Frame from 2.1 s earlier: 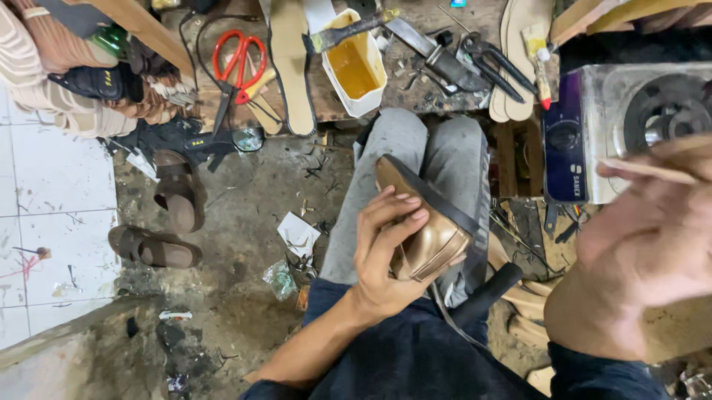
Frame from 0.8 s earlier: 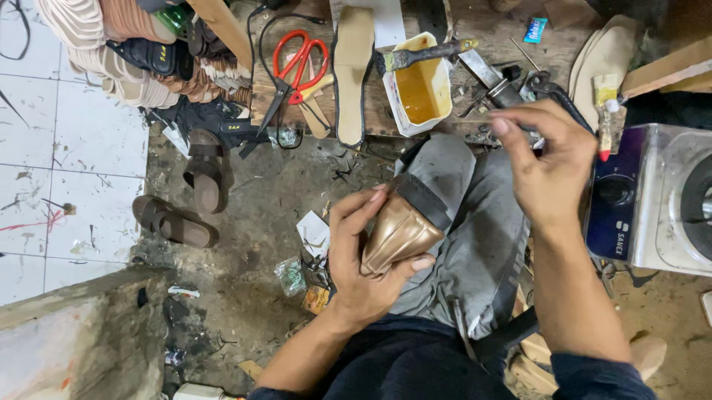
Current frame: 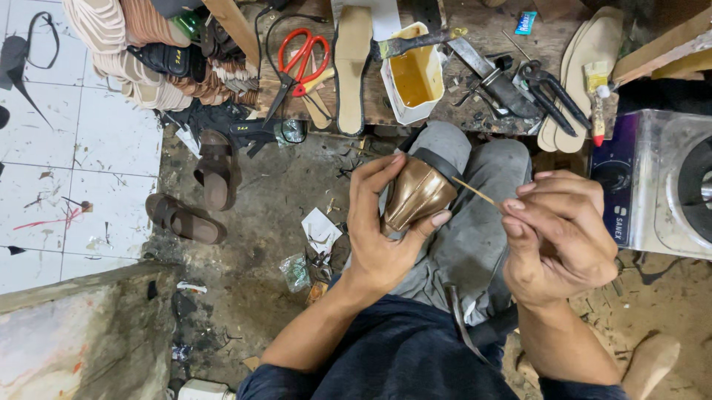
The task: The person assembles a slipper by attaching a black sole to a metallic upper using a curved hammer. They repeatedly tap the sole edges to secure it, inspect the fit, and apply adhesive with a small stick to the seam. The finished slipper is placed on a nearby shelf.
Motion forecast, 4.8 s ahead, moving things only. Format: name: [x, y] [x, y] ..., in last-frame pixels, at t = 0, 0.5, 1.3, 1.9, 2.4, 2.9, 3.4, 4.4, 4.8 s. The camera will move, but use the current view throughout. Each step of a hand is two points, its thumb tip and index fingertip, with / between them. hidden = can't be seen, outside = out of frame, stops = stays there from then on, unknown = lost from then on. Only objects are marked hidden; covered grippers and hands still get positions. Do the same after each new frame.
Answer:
bronze slipper with black sole: [421, 191] [407, 207] [401, 195] [433, 215] [434, 216] [412, 196] [403, 187] [402, 184] [397, 182]
thin wooden glue stick: [478, 193] [458, 139] [438, 82] [492, 230] [483, 224] [455, 206] [446, 197] [455, 202] [437, 191]
left hand: [447, 215]/[401, 161] [429, 236]/[413, 213] [425, 225]/[389, 190] [455, 245]/[421, 203] [459, 247]/[423, 205] [435, 222]/[393, 179] [425, 213]/[383, 169] [423, 209]/[381, 166] [419, 208]/[378, 166]
right hand: [503, 207]/[514, 196] [429, 77]/[434, 66] [447, 91]/[450, 85] [520, 245]/[528, 237] [499, 235]/[514, 227] [478, 224]/[486, 218] [464, 209]/[465, 205] [476, 219]/[473, 214] [458, 206]/[458, 206]

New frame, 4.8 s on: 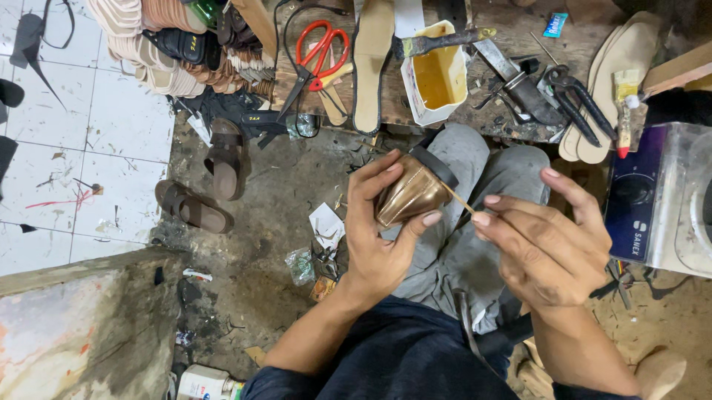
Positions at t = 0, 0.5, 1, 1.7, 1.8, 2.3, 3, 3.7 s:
bronze slipper with black sole: [417, 188] [405, 182] [398, 181] [426, 210] [440, 214] [464, 224] [446, 205] [435, 216]
thin wooden glue stick: [459, 200] [456, 197] [499, 222] [541, 220] [542, 237] [514, 251] [517, 269] [589, 251]
left hand: [439, 215]/[398, 170] [428, 209]/[386, 160] [415, 207]/[376, 160] [431, 252]/[418, 191] [445, 257]/[434, 194] [471, 266]/[459, 207] [448, 241]/[428, 183] [423, 150]/[438, 191]
right hand: [481, 217]/[481, 217] [477, 212]/[479, 209] [552, 247]/[545, 229] [577, 246]/[571, 235] [576, 276]/[576, 258] [528, 273]/[543, 277] [548, 282]/[552, 279] [622, 281]/[619, 270]

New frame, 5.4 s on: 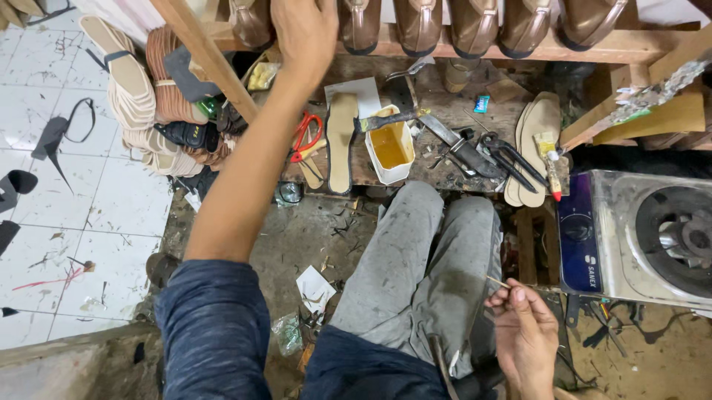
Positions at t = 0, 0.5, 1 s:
thin wooden glue stick: [498, 282] [488, 277] [486, 274]
right hand: [521, 293]/[510, 282] [512, 286]/[502, 277] [510, 282]/[499, 274]

